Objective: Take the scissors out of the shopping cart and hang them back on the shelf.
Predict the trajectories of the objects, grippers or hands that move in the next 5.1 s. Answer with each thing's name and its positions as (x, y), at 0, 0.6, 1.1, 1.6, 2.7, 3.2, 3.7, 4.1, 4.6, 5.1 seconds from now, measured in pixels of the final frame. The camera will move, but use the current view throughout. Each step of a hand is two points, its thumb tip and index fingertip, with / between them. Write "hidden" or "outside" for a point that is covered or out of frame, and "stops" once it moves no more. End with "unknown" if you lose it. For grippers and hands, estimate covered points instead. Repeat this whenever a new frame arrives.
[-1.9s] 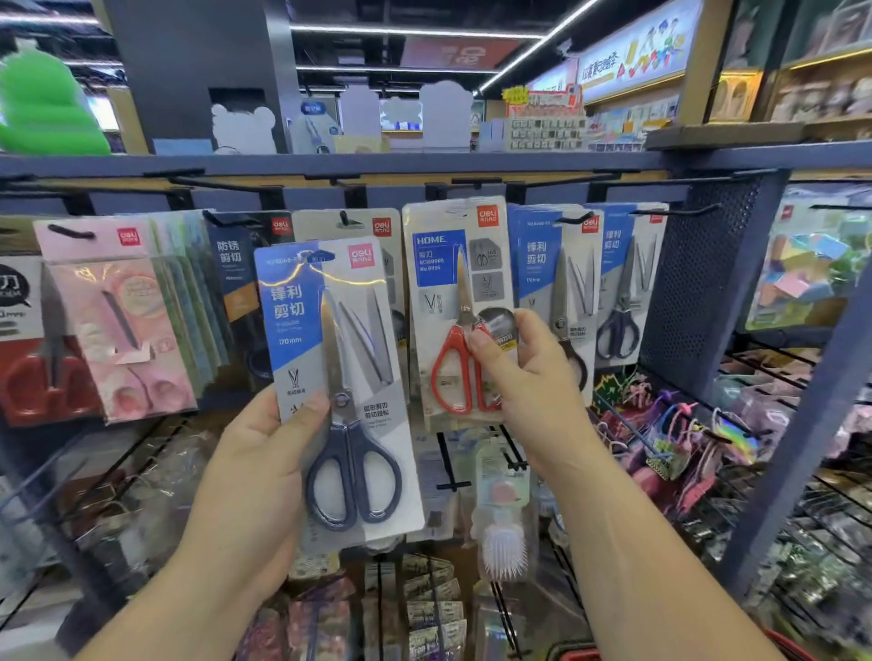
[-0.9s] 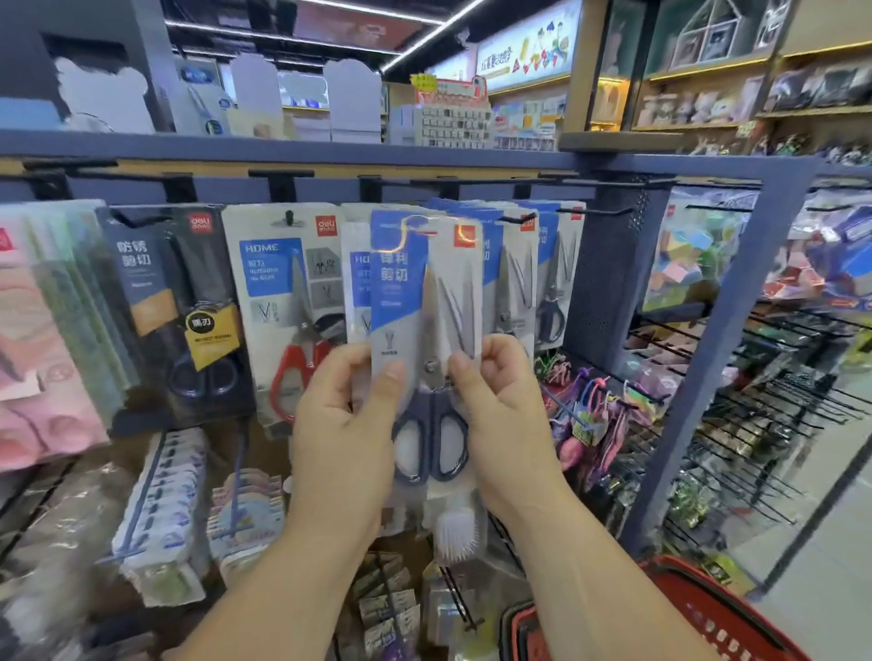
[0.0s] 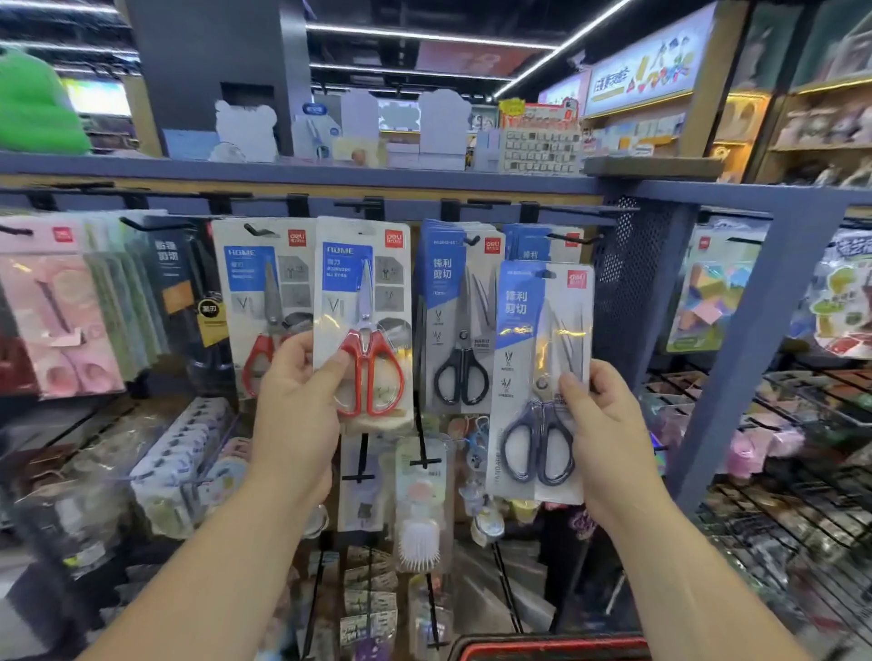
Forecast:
navy-handled scissors in blue-white pack: (541, 382) (571, 331) (563, 323) (540, 300) hidden hidden hidden hidden hidden hidden
red-handled scissors in white pack: (362, 327) (367, 314) (366, 309) (364, 312) hidden hidden hidden hidden hidden hidden
left hand: (340, 349)/(345, 329) (348, 345)/(359, 350) (359, 344)/(363, 364) (361, 349)/(348, 357) outside outside outside outside outside outside
right hand: (563, 374)/(551, 369) (593, 329)/(581, 328) (585, 319)/(581, 336) (558, 309)/(560, 323) outside outside outside outside outside outside

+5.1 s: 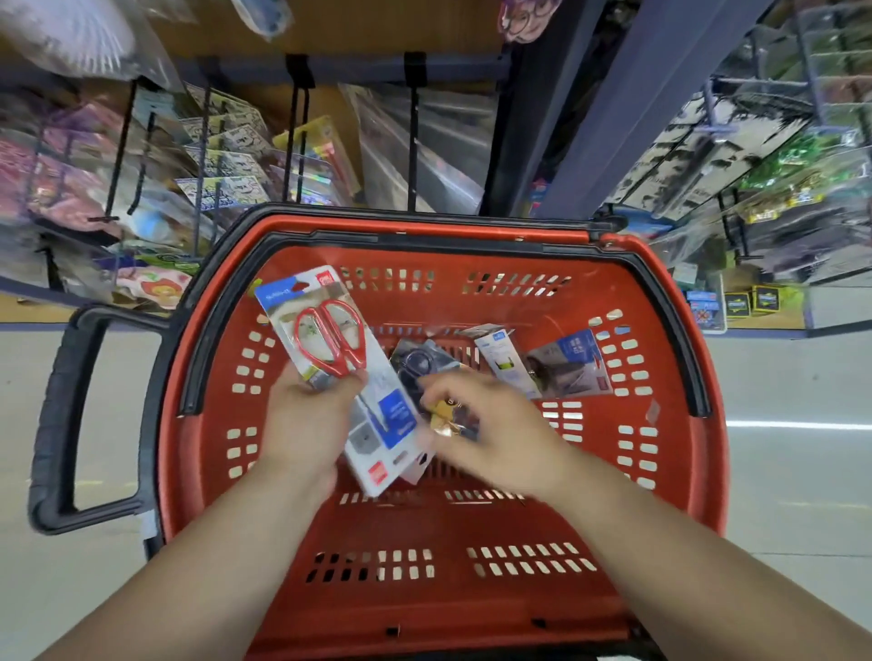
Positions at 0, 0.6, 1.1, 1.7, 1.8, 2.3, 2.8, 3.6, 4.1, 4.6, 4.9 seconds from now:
navy-handled scissors in blue-white pack: (297, 289) (160, 280) (239, 314) (372, 529) (366, 539) (306, 494) (312, 510) (322, 520) (344, 536) hidden hidden
red-handled scissors in white pack: (352, 388) (232, 410) (290, 442) (366, 384) (359, 381) (283, 323) (290, 340) (298, 346) (309, 332) hidden hidden
red-handled scissors in white pack: (416, 467) (370, 431) (400, 353) (461, 432) (452, 434) (341, 404) (343, 412) (357, 428) (368, 462) (384, 361) (372, 357)
large scissors in dark pack with yellow label: (436, 386) (436, 386) (436, 386) (436, 386) (440, 390) (452, 404) (440, 408) (441, 418) (480, 358) (447, 376) (425, 389)
large scissors in dark pack with yellow label: hidden hidden hidden hidden hidden hidden hidden hidden (485, 534) (416, 547) (435, 542)
large scissors in dark pack with yellow label: hidden hidden hidden hidden hidden hidden hidden hidden (559, 522) (491, 555) (456, 557)
left hand: (364, 374)/(359, 351) (247, 397)/(242, 365) (302, 420)/(302, 394) (405, 409)/(419, 396) (413, 420)/(418, 393) (356, 393)/(339, 379) (358, 406)/(342, 391) (366, 414)/(350, 392) (390, 423)/(369, 383) (475, 393)/(454, 349) (437, 414)/(424, 365)
right hand: (415, 435)/(425, 406) (388, 433)/(396, 416) (468, 350)/(466, 361) (467, 385)/(459, 343) (458, 389)/(461, 314) (471, 382)/(483, 370) (436, 420)/(469, 395) (443, 424)/(462, 403) (512, 410)/(510, 365) (459, 380)/(466, 347) (459, 409)/(453, 358)

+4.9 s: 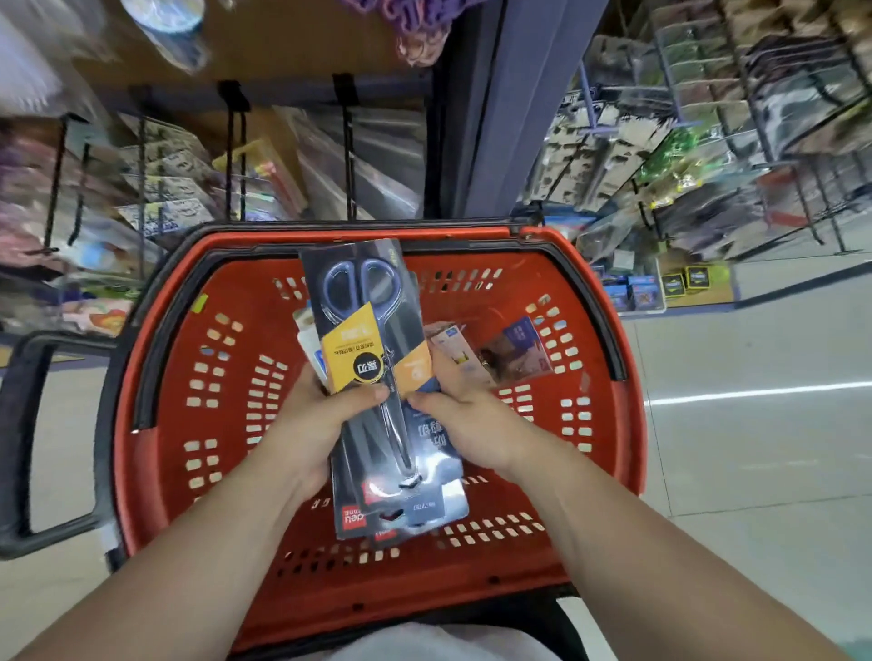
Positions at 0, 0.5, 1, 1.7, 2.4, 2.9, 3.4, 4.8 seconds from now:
red-handled scissors in white pack: (312, 348) (323, 343) (283, 368) (271, 361) hidden hidden hidden hidden
large scissors in dark pack with yellow label: (379, 382) (381, 367) (348, 393) (347, 387) (339, 342) (313, 278) (196, 292) outside
large scissors in dark pack with yellow label: (395, 518) (400, 496) (377, 529) (362, 552) hidden hidden hidden hidden
large scissors in dark pack with yellow label: (416, 529) (424, 508) (415, 528) (400, 562) hidden hidden hidden hidden
black-handled scissors in blue-white pack: (515, 352) (515, 352) (495, 357) (486, 372) (403, 423) (359, 424) (277, 435) outside
small green scissors in clear pack: (461, 354) (461, 354) (461, 354) hidden hidden hidden (424, 387) (350, 424)
left hand: (387, 400)/(375, 359) (402, 407)/(383, 353) (363, 425)/(350, 380) (377, 429)/(352, 372) (385, 422)/(376, 364) (361, 422)/(358, 371) (271, 440)/(265, 378) outside
right hand: (408, 395)/(401, 350) (449, 347)/(450, 335) (513, 371)/(513, 380) (506, 268)/(491, 275) (411, 307)/(403, 311) (373, 321)/(383, 302) (438, 384)/(452, 384) (347, 384)/(299, 334)

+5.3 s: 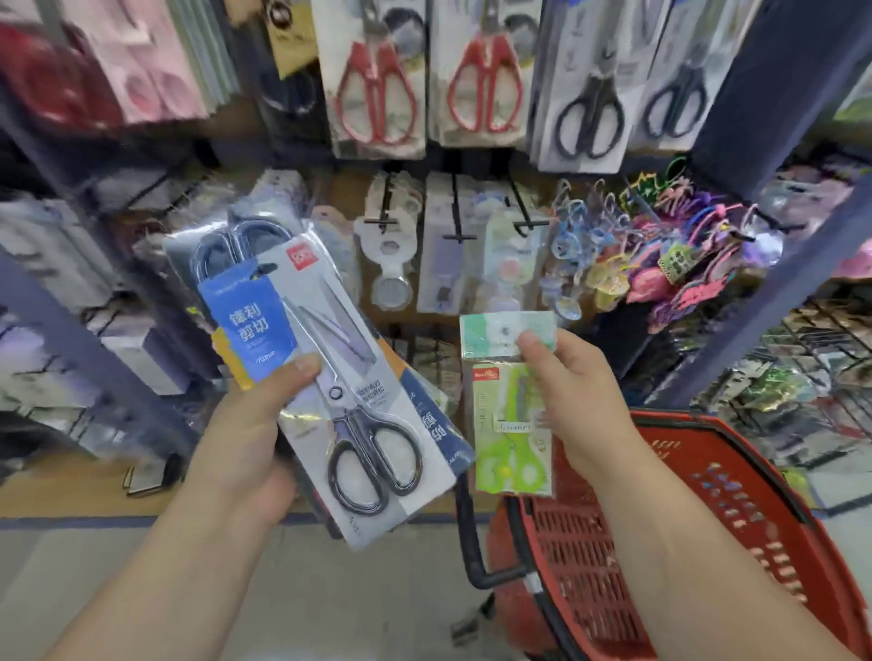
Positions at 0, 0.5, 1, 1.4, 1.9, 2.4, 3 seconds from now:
large scissors in dark pack with yellow label: (232, 245) outside outside outside outside outside outside
black-handled scissors in blue-white pack: (331, 393) (53, 205) (17, 128) outside outside outside outside
small green scissors in clear pack: (510, 405) (357, 251) (248, 80) outside outside outside outside
left hand: (314, 361)/(328, 331) (28, 178)/(44, 149) outside outside outside outside outside
right hand: (522, 333)/(505, 353) (381, 161)/(366, 195) outside/(228, 1) outside outside outside outside

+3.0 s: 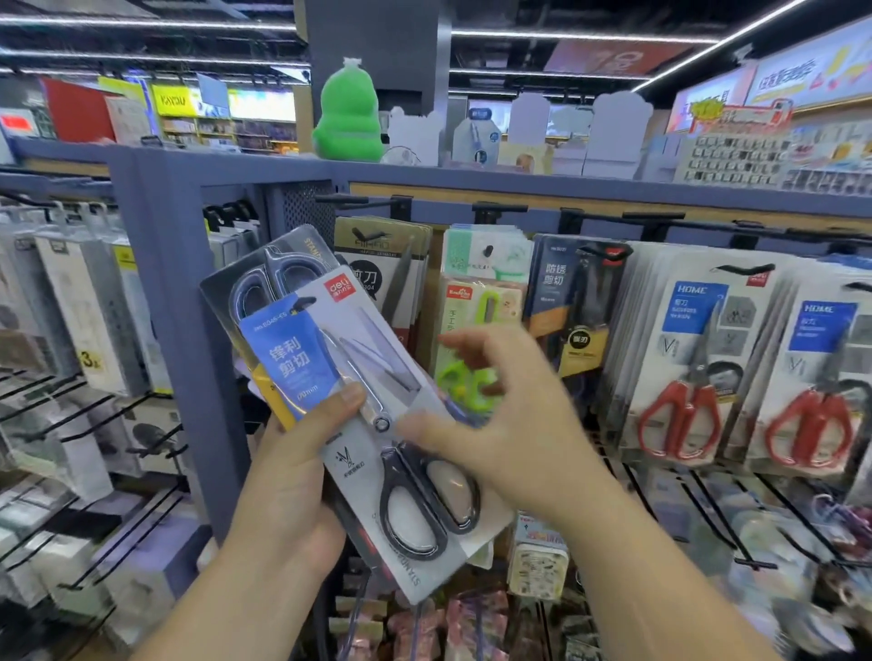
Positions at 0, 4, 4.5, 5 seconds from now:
large scissors in dark pack with yellow label: (272, 279) hidden outside (704, 482)
black-handled scissors in blue-white pack: (377, 429) outside outside outside
right hand: (393, 421)/(434, 341) outside outside/(859, 479) (618, 536)/(671, 493)

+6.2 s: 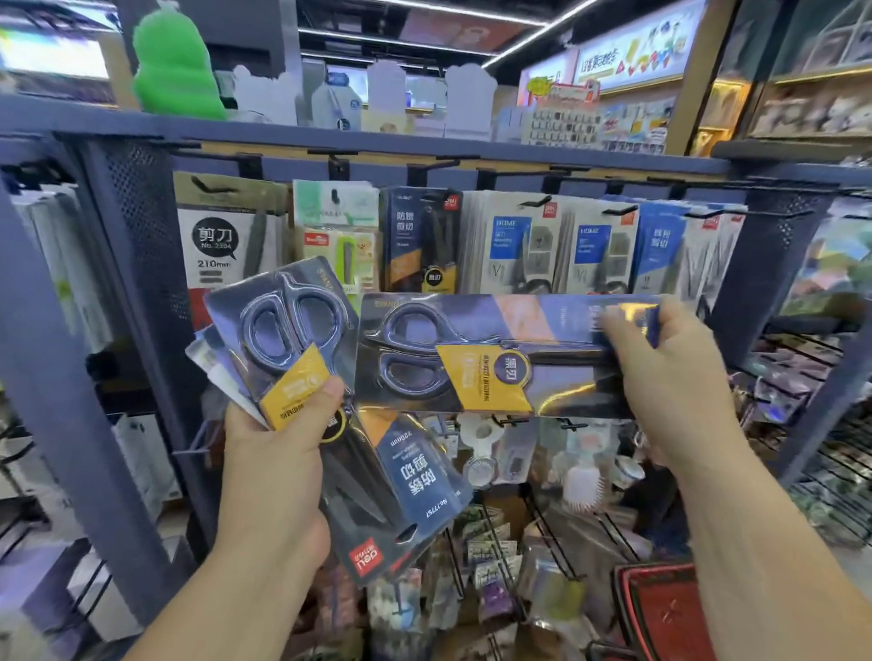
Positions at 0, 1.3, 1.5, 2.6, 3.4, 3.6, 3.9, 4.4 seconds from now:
navy-handled scissors in blue-white pack: hidden hidden hidden hidden (216, 294) (228, 281) (239, 286) (180, 259)
red-handled scissors in white pack: hidden hidden hidden hidden (237, 332) (239, 326) (252, 335) (194, 313)
red-handled scissors in white pack: hidden hidden hidden hidden (270, 359) (276, 354) (287, 368) (234, 347)
large scissors in dark pack with yellow label: (511, 354) (445, 294) (440, 293) (434, 258) stops
large scissors in dark pack with yellow label: (334, 416) (285, 393) (290, 388) (335, 394) (385, 382) (386, 376) (394, 385) (450, 393)
large scissors in dark pack with yellow label: hidden hidden hidden hidden (301, 343) (301, 331) (307, 326) (324, 370)
left hand: (337, 374)/(302, 351) (293, 362)/(258, 339) (299, 354)/(259, 335) (335, 362)/(312, 346) (301, 349)/(291, 332) (305, 340)/(293, 328) (308, 345)/(303, 341) (257, 329)/(244, 325)
right hand: (597, 313)/(611, 329) (462, 200)/(453, 214) (457, 204)/(450, 228) (318, 439)/(359, 330) (367, 400)/(396, 345) (377, 402)/(398, 357) (385, 404)/(411, 361) (448, 384)/(461, 366)

